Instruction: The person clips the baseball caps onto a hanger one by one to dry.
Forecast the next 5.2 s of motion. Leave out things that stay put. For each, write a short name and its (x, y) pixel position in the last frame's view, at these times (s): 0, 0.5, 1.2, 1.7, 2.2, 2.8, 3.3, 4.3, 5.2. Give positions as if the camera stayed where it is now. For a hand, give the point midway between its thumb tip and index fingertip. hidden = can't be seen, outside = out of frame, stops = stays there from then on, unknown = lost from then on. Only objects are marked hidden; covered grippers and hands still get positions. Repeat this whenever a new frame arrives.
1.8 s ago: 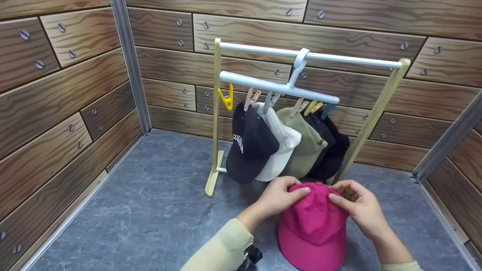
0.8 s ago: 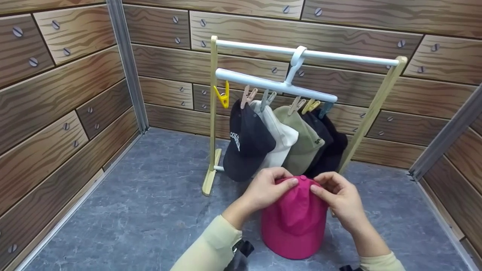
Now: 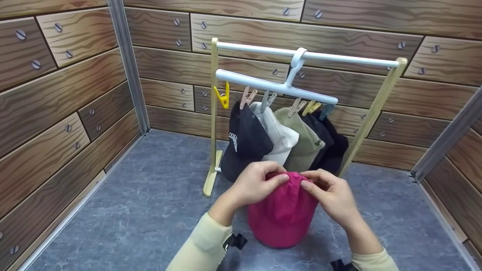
pink baseball cap: (283, 211) (282, 211) (263, 200) (258, 196) (255, 188) (247, 177) (240, 170) (230, 164) (227, 165)
left hand: (293, 180) (292, 179) (276, 167) (269, 159) (261, 151) (252, 139) (244, 131) (231, 123) (229, 125)
right hand: (306, 182) (307, 184) (293, 177) (286, 169) (279, 160) (270, 147) (262, 141) (248, 129) (230, 100)

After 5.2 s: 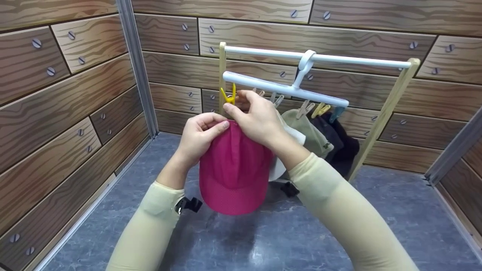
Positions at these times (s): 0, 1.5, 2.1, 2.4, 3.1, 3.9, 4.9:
pink baseball cap: (235, 169) (234, 172) (235, 175) (238, 176) (246, 179) (250, 179) (258, 177)
bright yellow clothespin: (229, 96) (236, 96) (243, 105) (250, 113) (256, 124) (258, 123) (261, 126)
left hand: (237, 129) (236, 131) (238, 133) (241, 135) (249, 140) (252, 139) (255, 135)
right hand: (238, 104) (234, 103) (243, 111) (251, 116) (259, 120) (263, 118) (266, 121)

